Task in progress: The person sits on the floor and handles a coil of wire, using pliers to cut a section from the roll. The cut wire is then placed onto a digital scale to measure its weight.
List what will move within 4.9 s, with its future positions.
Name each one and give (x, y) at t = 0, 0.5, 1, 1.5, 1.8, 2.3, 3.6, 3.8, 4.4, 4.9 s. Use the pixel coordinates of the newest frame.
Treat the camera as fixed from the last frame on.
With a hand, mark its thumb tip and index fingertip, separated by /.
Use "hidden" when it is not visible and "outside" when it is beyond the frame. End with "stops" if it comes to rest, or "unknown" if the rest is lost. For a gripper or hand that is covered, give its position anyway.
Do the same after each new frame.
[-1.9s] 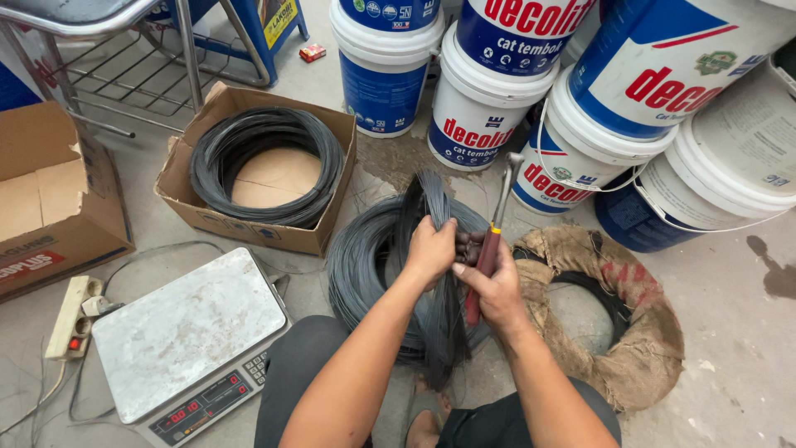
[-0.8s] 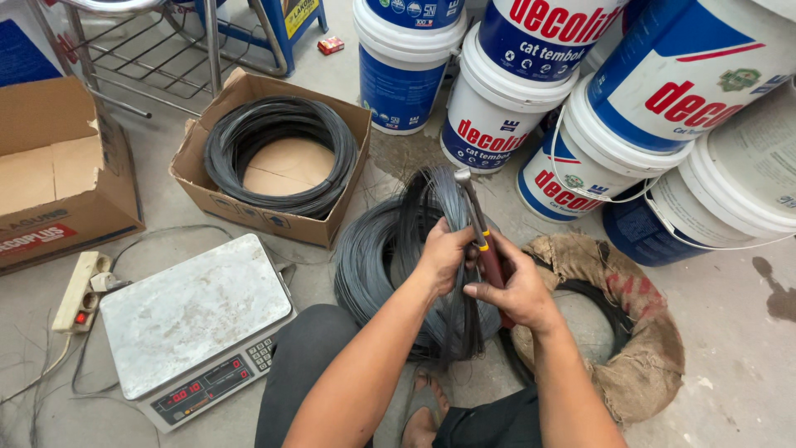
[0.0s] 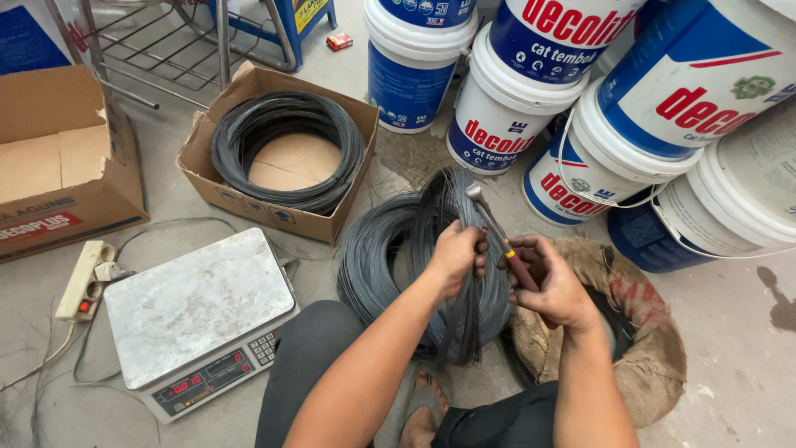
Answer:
red-handled pliers: (507, 251) (510, 229) (491, 197) (486, 196) (487, 196) (488, 199) (506, 214) (506, 216) (507, 200) (510, 198)
thin coil of grey wire: (458, 265) (459, 275) (454, 280) (456, 282) (456, 285) (459, 278) stops
left hand: (484, 231)/(479, 228) (494, 246)/(485, 263) (494, 270)/(488, 286) (496, 278)/(490, 292) (498, 281)/(492, 295) (498, 284)/(496, 297) (498, 275)/(487, 296) stops
right hand: (509, 299)/(510, 240) (507, 256)/(506, 232) (490, 246)/(494, 223) (485, 243)/(486, 243) (491, 237)/(488, 235) (496, 234)/(496, 213) (523, 240)/(505, 225) (527, 242)/(504, 228) (503, 229)/(502, 209) (499, 228)/(502, 214)

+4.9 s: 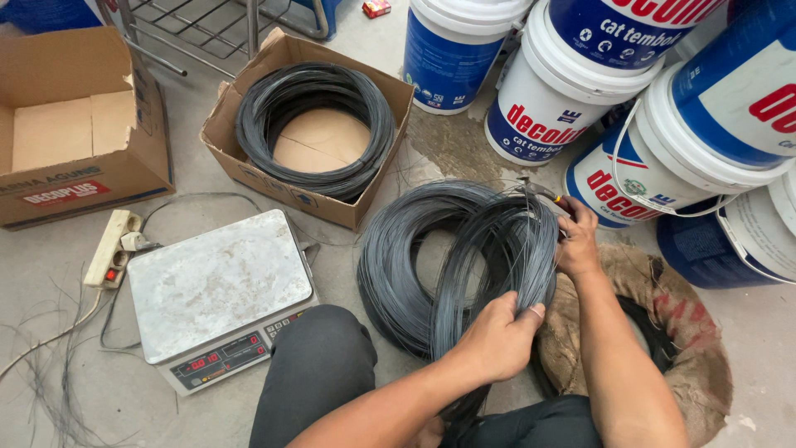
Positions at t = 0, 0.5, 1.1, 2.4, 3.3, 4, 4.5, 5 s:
red-handled pliers: (556, 200) (547, 196) (546, 196) (573, 215) (580, 216) (582, 224) (574, 237) (585, 245)
left hand: (539, 307)/(524, 327) (530, 305)/(518, 326) (528, 304)/(511, 323) (544, 305)/(529, 326) (547, 310)/(531, 331) (539, 312)/(530, 329) (536, 316)/(521, 336) (543, 323)/(527, 340)
right hand: (539, 233)/(545, 217) (528, 228)/(533, 217) (529, 227)/(535, 211) (594, 239)/(566, 218) (606, 244)/(573, 233) (586, 247)/(583, 238) (570, 258)/(570, 256) (599, 280)/(574, 254)

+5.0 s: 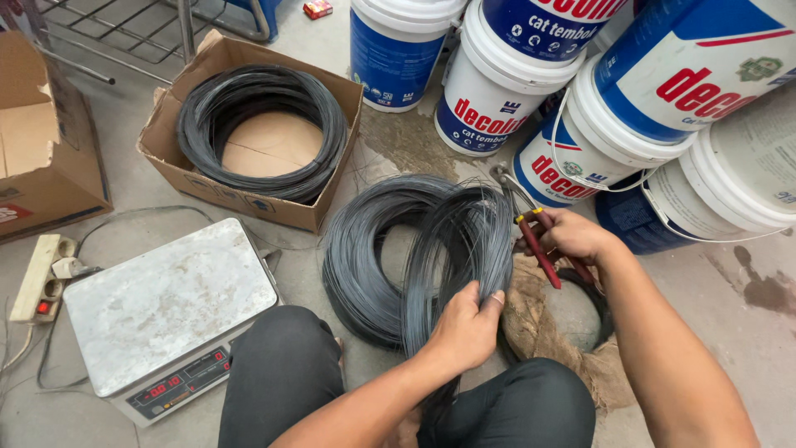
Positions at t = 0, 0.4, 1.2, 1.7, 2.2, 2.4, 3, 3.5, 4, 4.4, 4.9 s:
red-handled pliers: (531, 221) (542, 229) (561, 240) (584, 232) (586, 219) (581, 214) (534, 224) (528, 217) (536, 216) stops
left hand: (499, 293)/(487, 311) (502, 292)/(494, 309) (505, 290)/(495, 307) (515, 296)/(503, 315) (517, 296)/(510, 318) (513, 296)/(506, 314) (510, 303)/(491, 329) (503, 299)/(490, 323) (509, 301)/(497, 324) stops
right hand: (545, 252)/(522, 230) (562, 263)/(527, 237) (579, 275)/(543, 242) (621, 245)/(590, 249) (598, 233)/(592, 236) (586, 250)/(562, 223) (545, 247)/(522, 234) (538, 241)/(517, 228) (550, 237)/(531, 227) (549, 237)/(532, 228) (534, 236)/(532, 237)

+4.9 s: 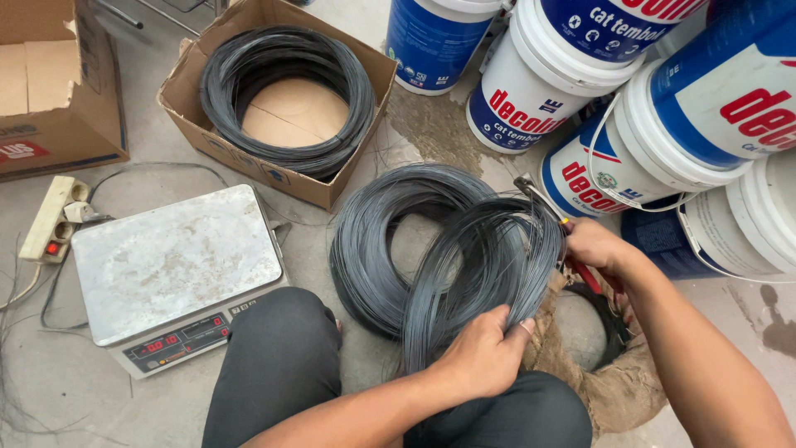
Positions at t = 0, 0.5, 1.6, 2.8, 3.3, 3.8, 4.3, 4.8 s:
red-handled pliers: (565, 227) (544, 257) (509, 283) stops
thin coil of grey wire: (481, 296) (477, 283) (567, 224) (298, 127) (78, 146) (71, 200) (150, 246) (179, 272)
left hand: (530, 321)/(509, 342) (520, 294)/(504, 315) (566, 189)/(541, 217) (73, 209)/(120, 246) outside outside (54, 334)/(66, 337) (112, 355)/(117, 361)
right hand: (561, 250)/(559, 250) (530, 267)/(536, 268) (503, 262)/(496, 287) (376, 218)/(370, 241) (272, 202)/(276, 229) (218, 193)/(230, 204) (235, 233)/(247, 236) (262, 265)/(287, 252)

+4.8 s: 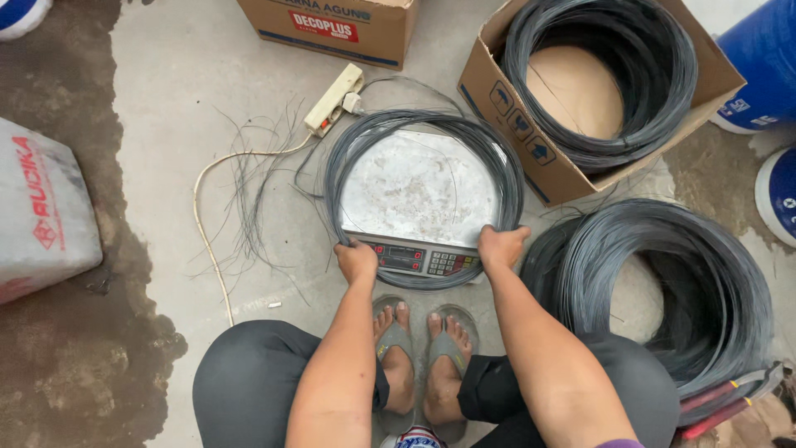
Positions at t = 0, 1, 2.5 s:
left hand: (351, 241)/(346, 246) (373, 240)/(356, 247) (368, 247)/(357, 257)

